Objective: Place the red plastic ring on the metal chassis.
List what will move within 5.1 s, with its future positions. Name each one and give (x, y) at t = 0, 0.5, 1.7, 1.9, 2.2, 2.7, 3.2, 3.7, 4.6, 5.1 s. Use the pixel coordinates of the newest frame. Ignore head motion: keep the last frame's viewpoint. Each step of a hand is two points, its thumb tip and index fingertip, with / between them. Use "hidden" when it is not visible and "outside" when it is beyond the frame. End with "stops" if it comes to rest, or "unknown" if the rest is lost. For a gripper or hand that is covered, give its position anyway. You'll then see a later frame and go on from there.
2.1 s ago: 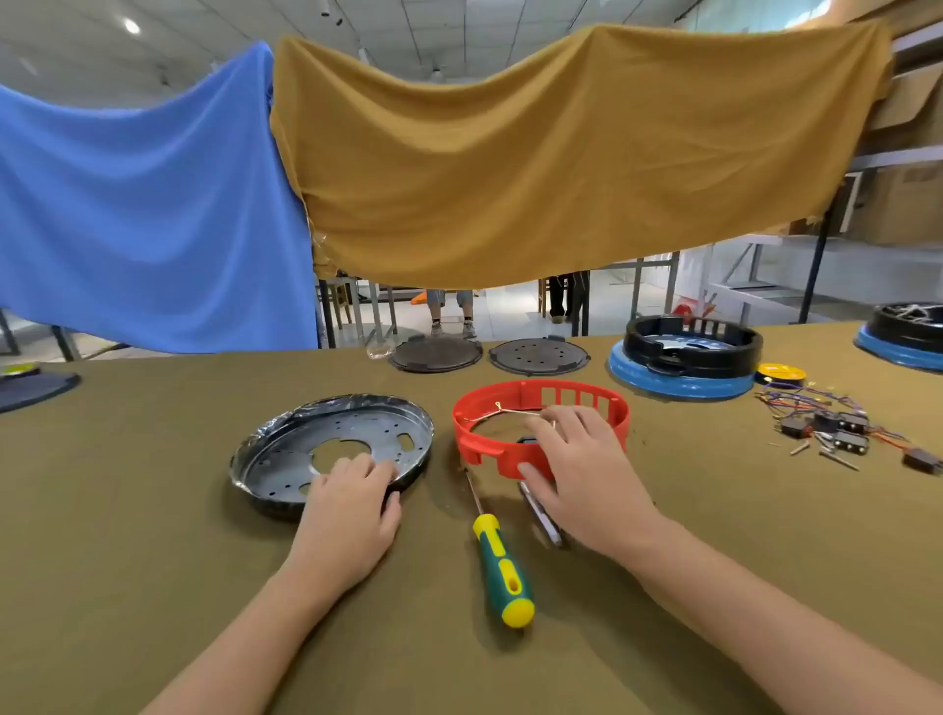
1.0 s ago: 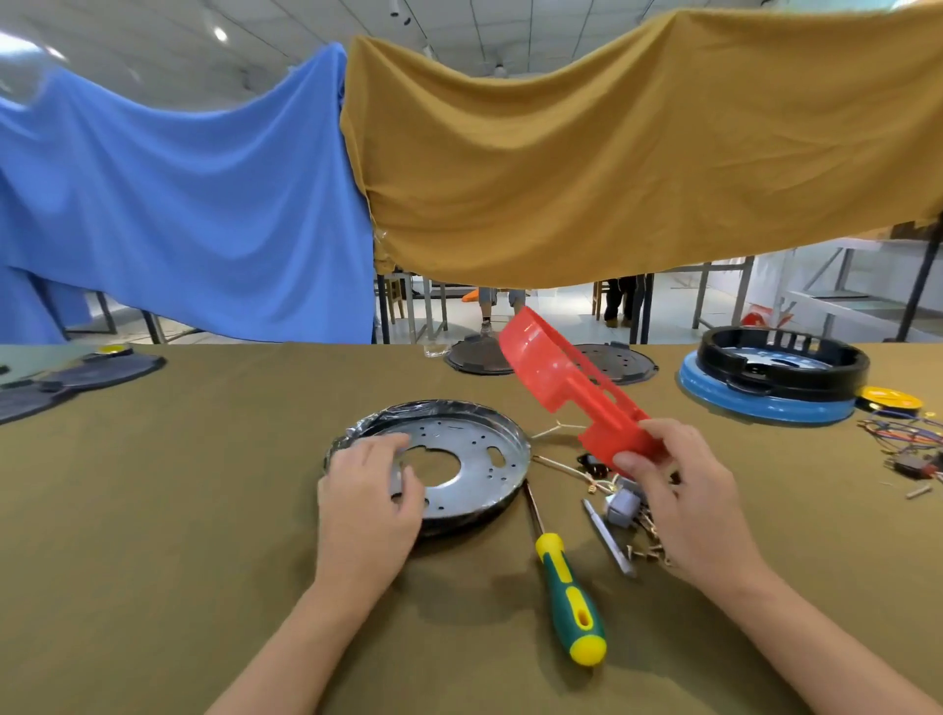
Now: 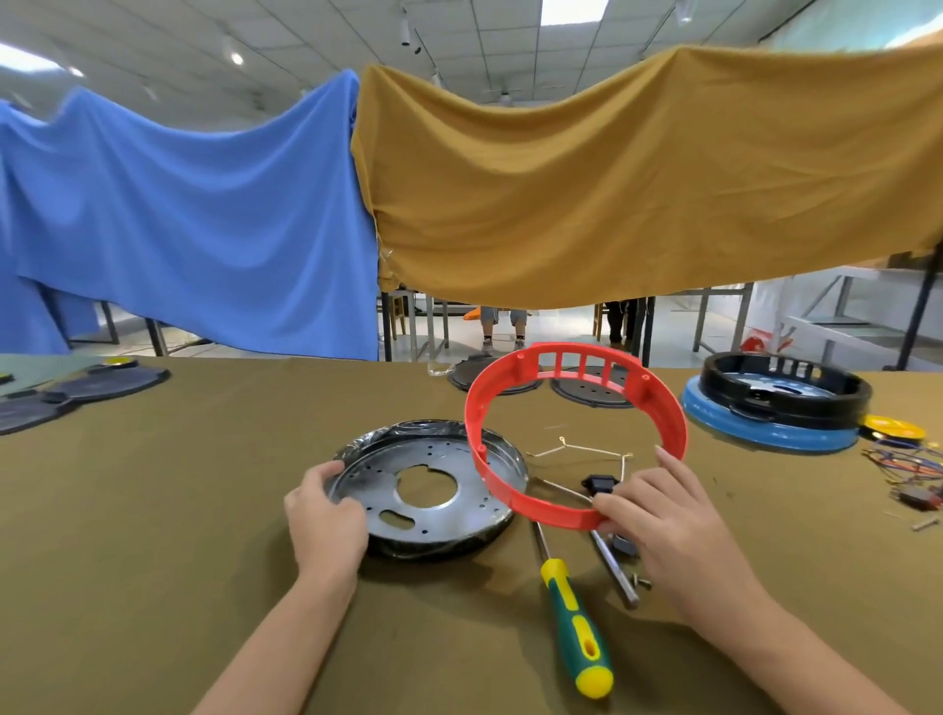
red plastic ring: (576, 435) (582, 429) (592, 438) (600, 433) (625, 418) (631, 425) (629, 425) (625, 426) (494, 397) (469, 399)
round metal chassis: (426, 486) (379, 453) (274, 426) (304, 406) (371, 419) (406, 414) (385, 375) (424, 458) (427, 484) (427, 484)
left hand: (332, 514)/(335, 462) (301, 512)/(279, 464) (349, 491)/(364, 460) (339, 498)/(352, 480) (302, 506)/(321, 504) (364, 494)/(383, 488) (292, 411)/(399, 423) (365, 469)/(384, 477) (381, 382)/(396, 379) (382, 411)/(380, 403)
right hand: (612, 523)/(604, 503) (616, 494)/(613, 485) (611, 500)/(612, 484) (617, 500)/(618, 491) (640, 507)/(632, 487) (644, 509)/(643, 483) (639, 493)/(641, 477) (636, 495)/(637, 477) (552, 432)/(546, 420) (541, 426)/(536, 414)

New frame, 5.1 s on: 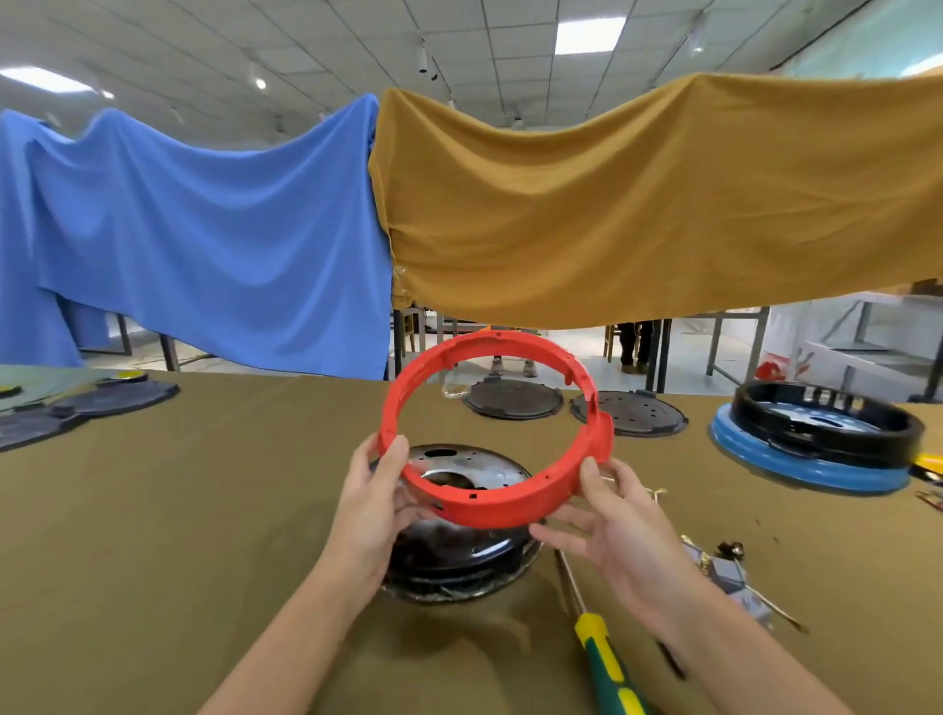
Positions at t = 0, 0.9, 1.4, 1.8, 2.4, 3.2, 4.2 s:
red plastic ring: (495, 429) (477, 451) (463, 436) (468, 453) (450, 486) (447, 485) (441, 491)
left hand: (401, 440)/(398, 430) (361, 446)/(375, 438) (360, 448)/(364, 426) (373, 449)/(372, 434) (363, 477)/(360, 473) (354, 477)/(354, 461) (354, 480)/(340, 471)
right hand: (575, 462)/(568, 447) (548, 503)/(578, 458) (533, 520)/(561, 468) (540, 512)/(558, 471) (528, 528)/(529, 496) (535, 528)/(538, 487) (530, 519)/(536, 479)

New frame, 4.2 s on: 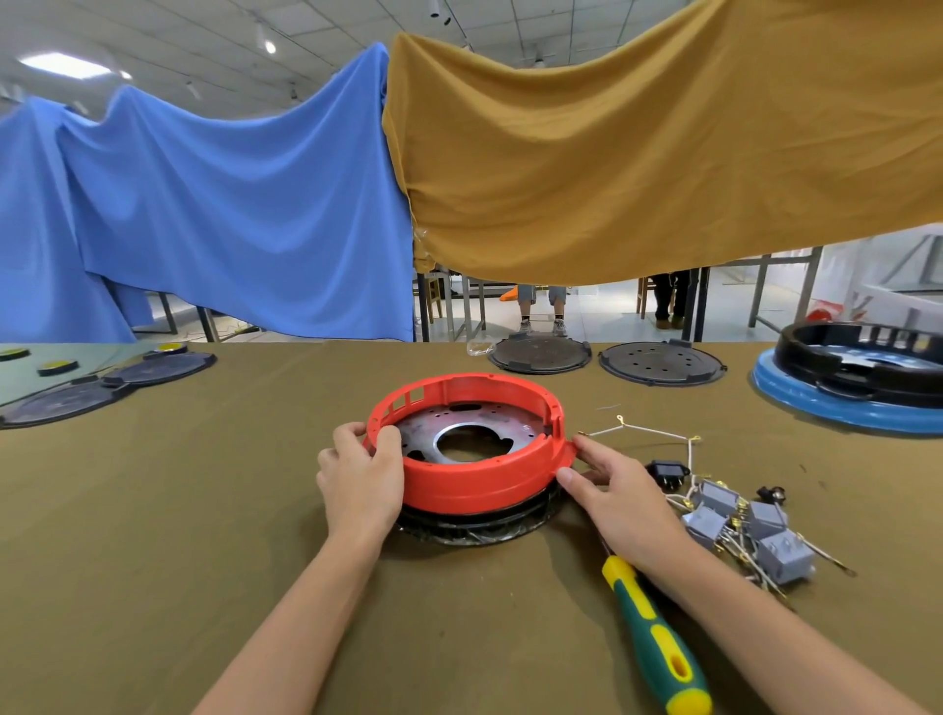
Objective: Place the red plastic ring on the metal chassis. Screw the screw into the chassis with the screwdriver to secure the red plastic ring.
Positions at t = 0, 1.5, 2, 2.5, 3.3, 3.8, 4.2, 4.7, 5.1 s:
red plastic ring: (467, 442) (461, 402) (500, 446) (478, 495) (467, 506) stops
round metal chassis: (469, 470) (472, 385) (504, 385) (495, 427) (466, 438) (457, 426) (462, 434) (468, 450) (472, 466)
left hand: (379, 432)/(366, 425) (388, 411)/(387, 387) (470, 465)/(459, 410) (495, 495)/(458, 492) (359, 419)/(354, 414) (344, 434)/(336, 412) (354, 444)/(348, 424) (378, 463)/(388, 437) (373, 441)/(373, 451)
right hand: (557, 466)/(562, 427) (593, 435)/(587, 410) (610, 403)/(594, 395) (590, 421)/(572, 450) (571, 435)/(564, 460) (557, 441)/(561, 407) (564, 440)/(556, 413) (584, 443)/(550, 442) (597, 463)/(571, 477)

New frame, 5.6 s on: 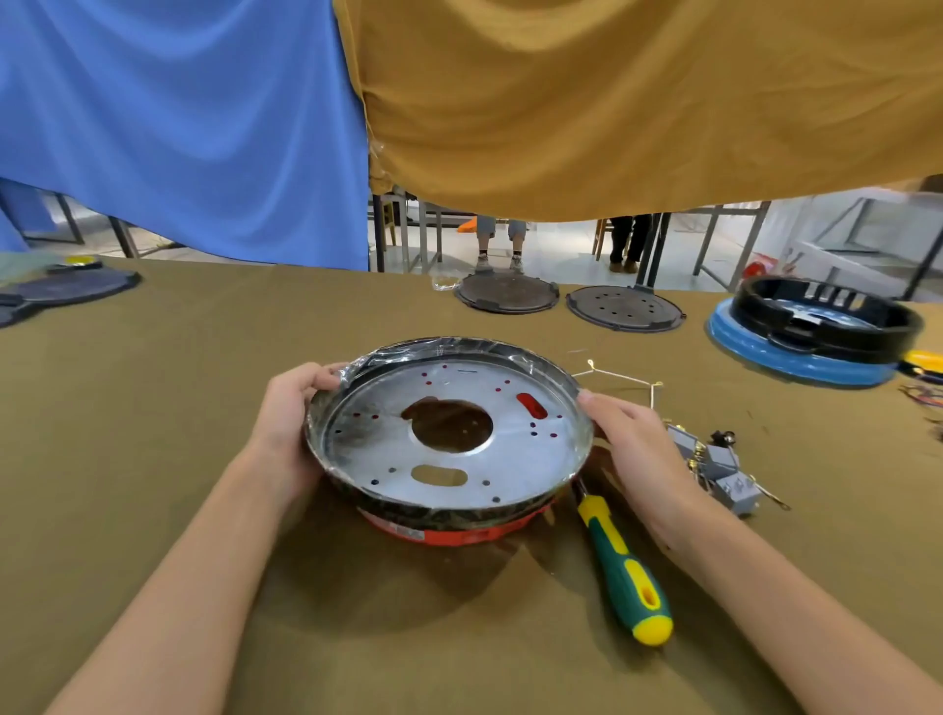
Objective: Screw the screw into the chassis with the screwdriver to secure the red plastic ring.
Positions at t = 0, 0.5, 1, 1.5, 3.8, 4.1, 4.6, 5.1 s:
round metal chassis: (449, 429) (454, 419) (441, 419) (441, 410) (447, 421) stops
left hand: (342, 394)/(374, 373) (364, 372)/(392, 360) (346, 376)/(385, 351) (348, 369)/(384, 353) (357, 365)/(390, 361) (356, 360)/(394, 359) (359, 365)/(395, 359) (355, 364)/(388, 354)
right hand: (581, 390)/(544, 402) (589, 397)/(560, 420) (577, 402)/(543, 399) (581, 384)/(539, 410) (631, 370)/(609, 381) (648, 430)/(646, 437) (690, 517)/(669, 509) (655, 517)/(650, 504)

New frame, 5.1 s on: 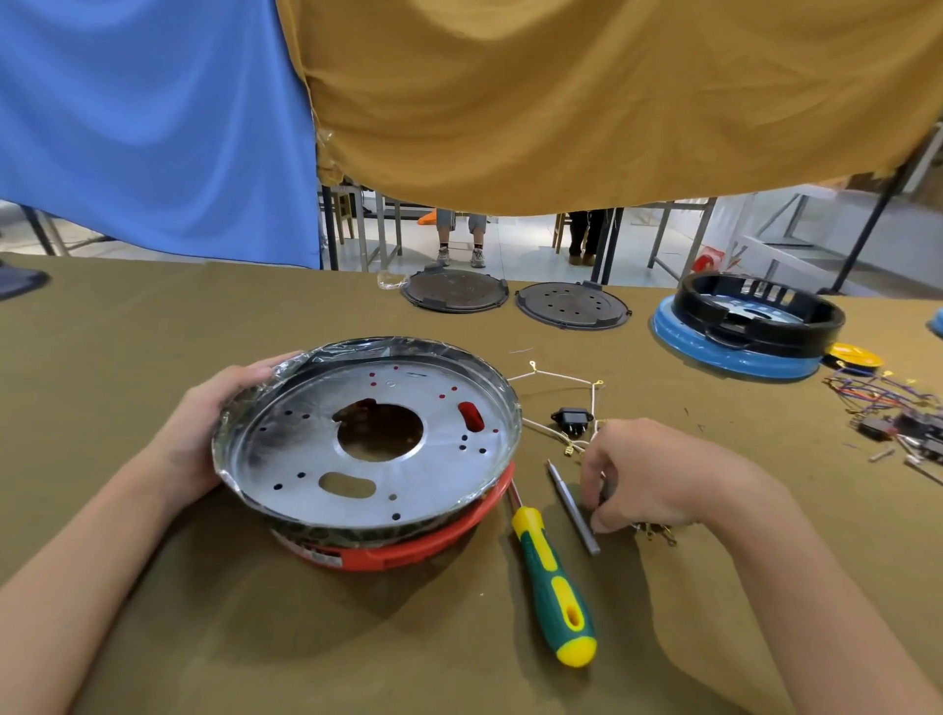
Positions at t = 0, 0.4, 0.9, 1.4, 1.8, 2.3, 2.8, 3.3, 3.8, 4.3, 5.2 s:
green and yellow screwdriver: (538, 547) (538, 547) (538, 547) (538, 547) (538, 548) (560, 391) (530, 356) (525, 367) (510, 384) (498, 386) (499, 284)
small metal screw: hidden hidden hidden (410, 401) (406, 411) (387, 401) (349, 364) (349, 360) (347, 391) (351, 442) (495, 425)
left hand: (273, 375)/(314, 362) (266, 363)/(303, 358) (424, 415)/(421, 387) (399, 399)/(419, 387) (393, 413)/(415, 403) (378, 407)/(400, 401) (342, 371)/(360, 364) (341, 371)/(357, 363) (336, 396)/(355, 393) (352, 446)/(365, 444) (497, 420)/(490, 414)
right hand: (588, 524)/(583, 511) (588, 473)/(589, 479) (461, 408)/(468, 401) (482, 379)/(504, 439) (514, 556)/(583, 568) (558, 400)/(570, 427) (571, 332)/(569, 347) (565, 339)/(563, 357) (541, 376)/(544, 366) (533, 360)/(549, 335) (477, 227)/(482, 156)

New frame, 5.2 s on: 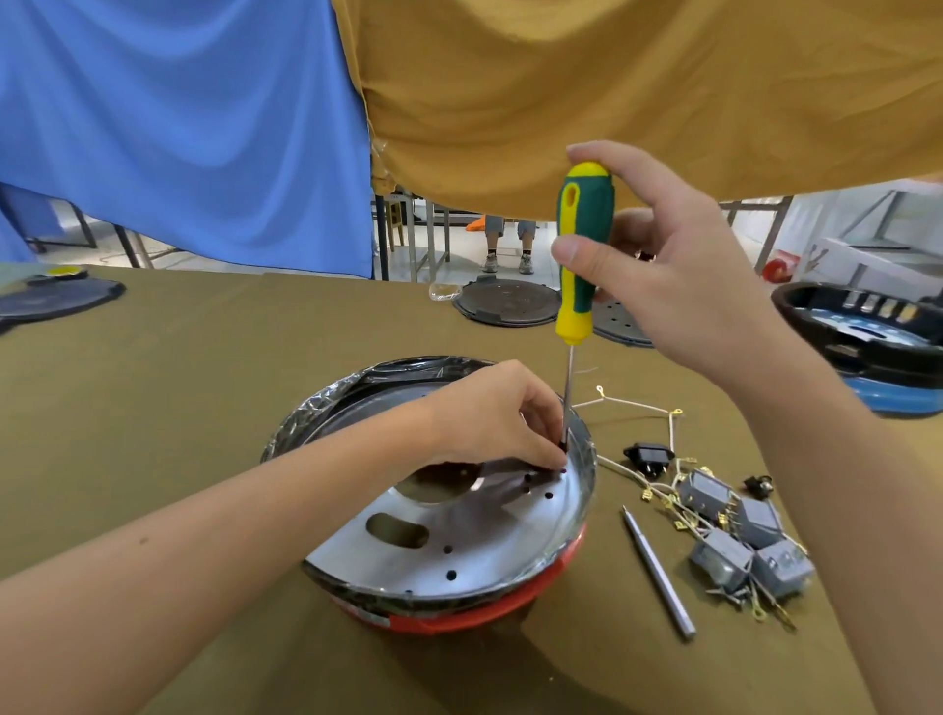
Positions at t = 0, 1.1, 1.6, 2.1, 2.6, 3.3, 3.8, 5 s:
round metal chassis: (430, 482) (430, 482) (430, 482) (430, 482) (430, 482) (430, 482) (423, 466) (430, 460)
green and yellow screwdriver: (576, 305) (585, 333) (627, 308) (651, 300) (663, 292) (687, 405) (648, 465) (634, 469)
left hand: (567, 460)/(559, 453) (563, 466)/(547, 465) (551, 454)/(541, 474) (573, 469)/(580, 468) (570, 472)/(572, 473) (569, 460)/(567, 465) (563, 444)/(566, 451) (556, 453)/(565, 462)
right hand: (556, 241)/(564, 158) (561, 278)/(534, 194) (613, 248)/(593, 153) (636, 231)/(627, 131) (654, 221)/(645, 124) (590, 335)/(592, 306) (570, 413)/(568, 383) (570, 414)/(568, 414)

